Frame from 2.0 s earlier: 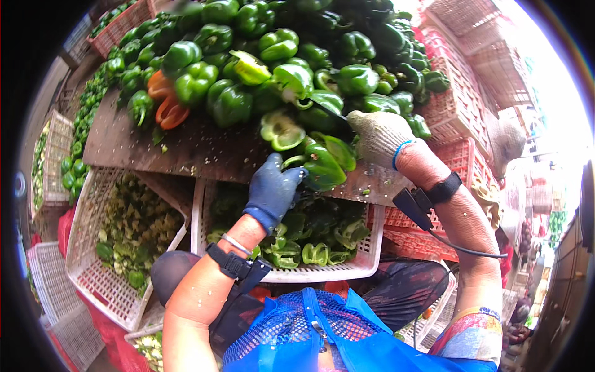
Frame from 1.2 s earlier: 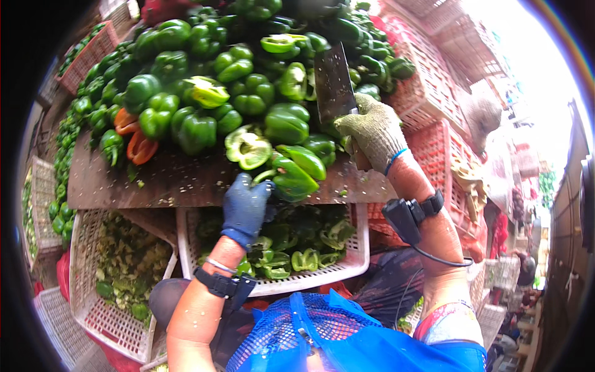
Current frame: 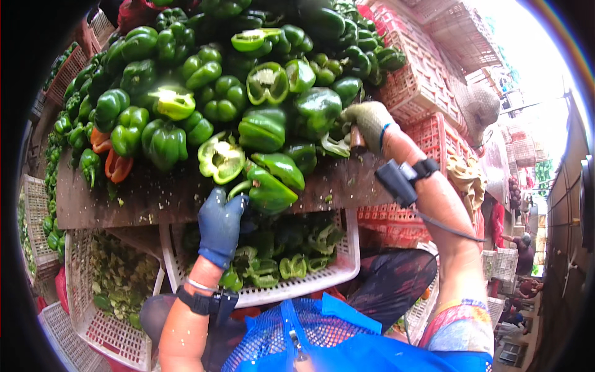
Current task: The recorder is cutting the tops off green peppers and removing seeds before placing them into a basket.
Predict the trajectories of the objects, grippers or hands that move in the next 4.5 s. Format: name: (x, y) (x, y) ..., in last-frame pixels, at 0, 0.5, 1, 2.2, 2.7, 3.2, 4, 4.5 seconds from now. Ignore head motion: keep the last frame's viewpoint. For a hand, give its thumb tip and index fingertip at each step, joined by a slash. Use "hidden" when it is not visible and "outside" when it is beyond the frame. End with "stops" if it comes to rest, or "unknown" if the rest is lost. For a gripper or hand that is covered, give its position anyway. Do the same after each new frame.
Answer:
cleaver with wooden handle: (351, 128) (413, 84) (375, 120) (372, 184) stops
large green pepper with stem: (273, 183) (271, 180) (274, 175) (273, 171) (273, 171) (259, 173) (282, 246) (249, 257)
glossy green pepper piece: hidden hidden hidden (289, 206) (255, 239) (221, 289) stops
left hand: (241, 195)/(239, 194) (241, 195)/(240, 195) (242, 189)/(237, 191) (299, 253)/(294, 227) (268, 298)/(266, 290) (190, 237)/(170, 213) (255, 264)/(261, 240) (223, 266)/(216, 235)
right hand: (343, 118)/(346, 126) (400, 116)/(398, 110) (381, 157)/(377, 152) (312, 218)/(299, 194) (240, 290)/(228, 257) (261, 193)/(270, 153) (299, 228)/(290, 208) (260, 283)/(252, 258)

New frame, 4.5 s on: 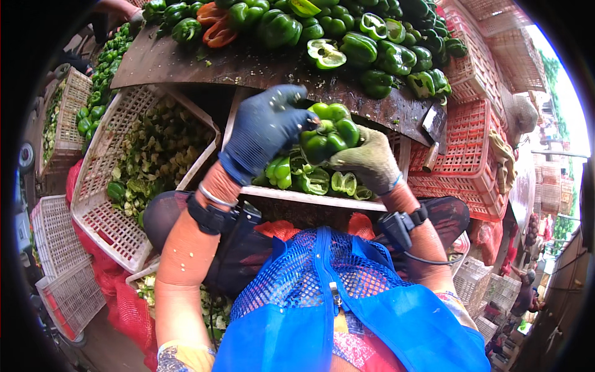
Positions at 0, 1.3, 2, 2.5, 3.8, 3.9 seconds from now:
large green pepper with stem: (329, 133) (347, 131) (326, 150) (311, 163) hidden hidden
left hand: (313, 119)/(314, 96) (346, 140)/(344, 107) (338, 166)/(344, 117) (224, 101)/(224, 74) (314, 133)/(317, 114) (310, 127)/(315, 110)
right hand: (331, 160)/(329, 138) (341, 158)/(345, 147) (335, 144)/(327, 136) (338, 134)/(341, 114) (320, 163)/(310, 153) (326, 166)/(312, 155)

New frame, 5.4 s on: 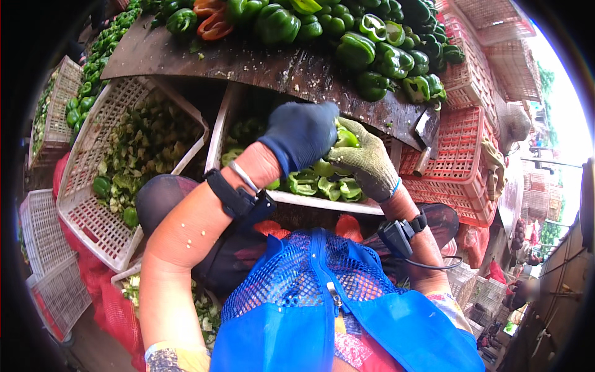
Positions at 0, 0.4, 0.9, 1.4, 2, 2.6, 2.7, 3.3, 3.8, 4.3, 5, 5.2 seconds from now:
green pepper half with pale core: (344, 139) (330, 149) hidden hidden hidden hidden hidden hidden hidden hidden hidden hidden
dark green pepper half: (373, 86) (373, 86) (377, 86) (344, 116) (335, 134) hidden hidden hidden hidden hidden hidden hidden
green bell pepper: (355, 50) (355, 50) (355, 50) (355, 50) (355, 50) (356, 52) (354, 55) (335, 73) (333, 65) (366, 89) (360, 98) (358, 107)
green pepper half with stem: hidden hidden hidden hidden hidden hidden hidden hidden hidden (312, 85) (334, 51) (334, 51)
left hand: (331, 127)/(329, 117) (134, 69)/(120, 51) (271, 81)/(276, 61) (335, 126)/(333, 112) (178, 62)/(160, 59) (291, 89)/(282, 71) (306, 90)/(294, 75) (334, 86)/(323, 60) (327, 90)/(328, 64) (296, 68)/(304, 61) (349, 108)/(341, 74) (352, 120)/(342, 77)
right hand: (330, 152)/(331, 125) (343, 149)/(345, 108) (370, 91)/(385, 77) (349, 138)/(343, 106) (331, 150)/(329, 109) (363, 49)/(362, 37) (368, 61)/(364, 46) (335, 89)/(329, 60) (338, 90)/(344, 54) (351, 118)/(359, 102) (359, 117)/(360, 86) (339, 129)/(369, 86)

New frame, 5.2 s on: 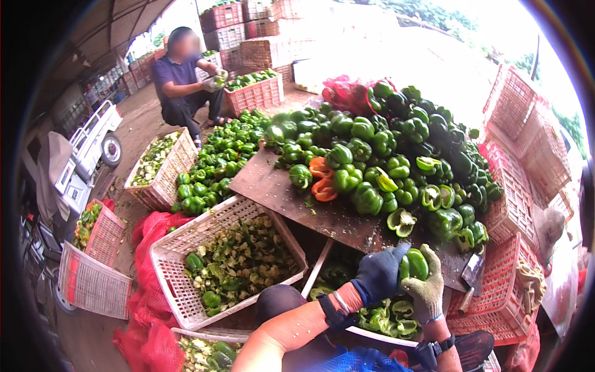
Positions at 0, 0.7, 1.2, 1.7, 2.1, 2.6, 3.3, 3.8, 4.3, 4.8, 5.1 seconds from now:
green bell pepper: (414, 265) (406, 294) hidden hidden hidden hidden hidden hidden hidden hidden hidden
green pepper half with stem: (402, 221) (402, 221) (400, 218) (379, 257) (407, 267) (392, 281) (391, 282) (377, 283) hidden hidden hidden
dark green bell pepper: (444, 223) (444, 223) (444, 223) (444, 223) (444, 223) (444, 223) (444, 223) (444, 223) (440, 223) (426, 228) (411, 241)
hollow green pepper half: hidden hidden hidden hidden hidden hidden hidden hidden hidden (416, 248) (403, 262)
left hand: (411, 274)/(406, 243) (382, 274)/(391, 264) (293, 227)/(284, 205) (380, 259)/(371, 232) (395, 278)/(393, 241) (381, 278)/(373, 269) (386, 292)/(378, 276) (362, 241)/(358, 237) (286, 223)/(276, 207) (395, 267)/(391, 240) (402, 259)/(393, 229)
right hand: (401, 280)/(424, 247) (415, 294)/(398, 269) (399, 237)/(408, 221) (393, 270)/(387, 264) (402, 279)/(402, 259) (381, 297)/(379, 275) (395, 284)/(388, 268) (382, 280)/(382, 259) (435, 220)/(445, 204) (420, 234)/(434, 218) (416, 243)/(426, 225)

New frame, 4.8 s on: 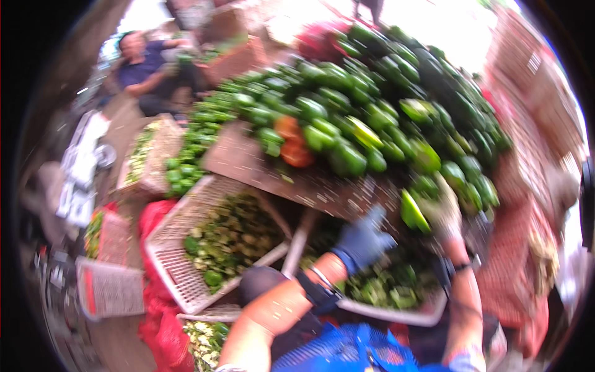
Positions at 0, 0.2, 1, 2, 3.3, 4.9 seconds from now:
dark green bell pepper: (424, 189) (406, 206) (407, 182) (364, 212) (379, 215) (394, 247)
hollow green pepper half: (414, 212) (398, 231) (401, 217) stops
left hand: (386, 238)/(380, 205) (395, 227)/(383, 192) (372, 209)/(369, 206) (362, 212)/(361, 202) (373, 236)/(369, 213) (399, 263)/(397, 237)
right hand: (416, 196)/(434, 177) (411, 208)/(424, 185) (415, 196)/(418, 188) (371, 261)/(365, 249) (373, 248)/(376, 230) (394, 251)/(399, 233)

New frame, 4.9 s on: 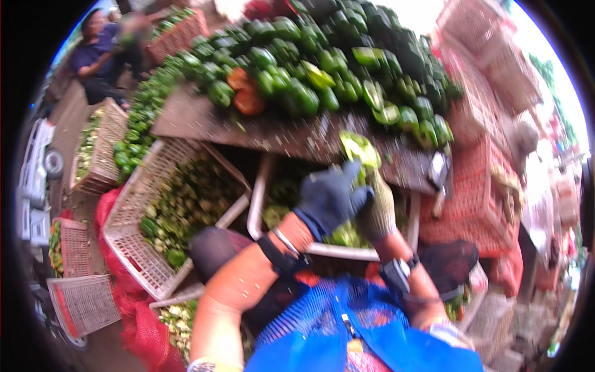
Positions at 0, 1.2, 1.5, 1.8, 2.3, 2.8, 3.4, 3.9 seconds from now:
hollow green pepper half: (360, 149) (358, 151) (346, 160) (353, 181) (352, 197) hidden hidden hidden
left hand: (368, 191)/(361, 165) (182, 151)/(176, 142) (298, 152)/(292, 137) (345, 174)/(341, 156) (328, 189)/(330, 180) (232, 149)/(229, 134) (245, 154)/(246, 135) (273, 154)/(273, 136)
right hand: (358, 184)/(360, 166) (360, 178)/(368, 155) (353, 177)/(354, 167) (370, 186)/(372, 158) (352, 196)/(357, 178) (317, 214)/(309, 194) (366, 210)/(364, 196) (367, 206)/(366, 197)

